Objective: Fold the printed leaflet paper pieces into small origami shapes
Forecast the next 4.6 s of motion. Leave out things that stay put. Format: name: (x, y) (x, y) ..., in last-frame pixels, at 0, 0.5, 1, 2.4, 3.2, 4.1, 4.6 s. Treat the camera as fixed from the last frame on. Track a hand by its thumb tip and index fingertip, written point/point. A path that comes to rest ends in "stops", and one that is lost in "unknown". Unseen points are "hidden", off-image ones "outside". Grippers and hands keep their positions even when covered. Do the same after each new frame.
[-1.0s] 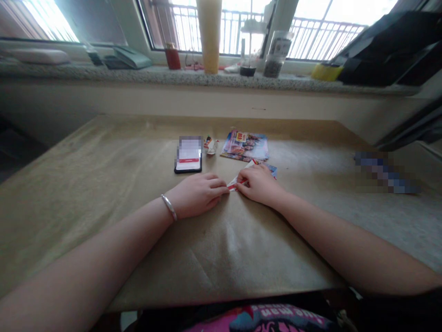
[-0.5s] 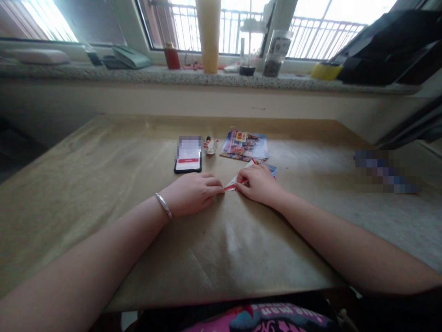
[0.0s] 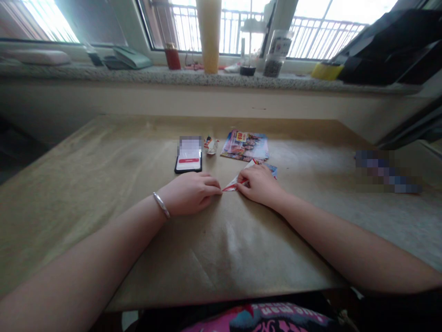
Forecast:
right hand: (236, 185)/(241, 186) (231, 185)/(234, 186) (233, 188)/(233, 189) (237, 191)/(230, 191) (246, 192)/(237, 192) (259, 189)/(250, 191) (266, 186)/(254, 192)

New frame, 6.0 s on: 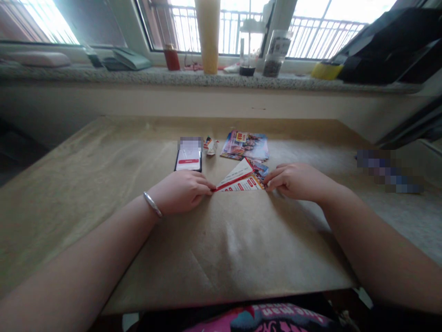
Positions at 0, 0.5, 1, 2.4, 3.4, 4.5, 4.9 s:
partly folded printed leaflet square: (245, 177) (235, 179) (235, 177) (235, 179) (235, 179) (237, 184) (238, 185)
left hand: (204, 193)/(215, 198) (221, 199)/(232, 191) (222, 200)/(232, 197) (212, 204)/(214, 210) (221, 197)/(229, 192) (220, 199)/(232, 190) (221, 201)/(233, 194)
right hand: (279, 184)/(268, 194) (264, 187)/(251, 188) (251, 191)/(236, 193) (269, 183)/(259, 190) (253, 183)/(248, 175) (260, 166)/(257, 180) (255, 193)/(251, 187)

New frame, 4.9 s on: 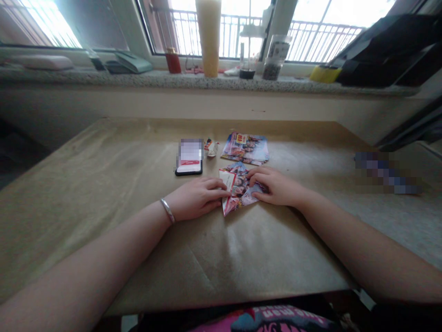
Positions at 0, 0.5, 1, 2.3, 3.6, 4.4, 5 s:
left hand: (221, 202)/(233, 196) (224, 204)/(239, 196) (220, 199)/(229, 196) (224, 204)/(229, 188) (214, 194)/(223, 168) (224, 202)/(242, 200) (226, 204)/(243, 200)
right hand: (254, 195)/(250, 189) (244, 186)/(237, 175) (245, 185)/(236, 171) (255, 190)/(250, 192) (257, 192)/(254, 195) (253, 188)/(250, 191) (249, 184)/(249, 181)

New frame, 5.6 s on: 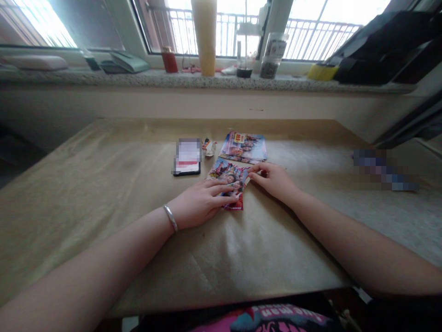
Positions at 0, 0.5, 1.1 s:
right hand: (250, 174)/(248, 175) (247, 172)/(250, 163) (244, 177)/(254, 177)

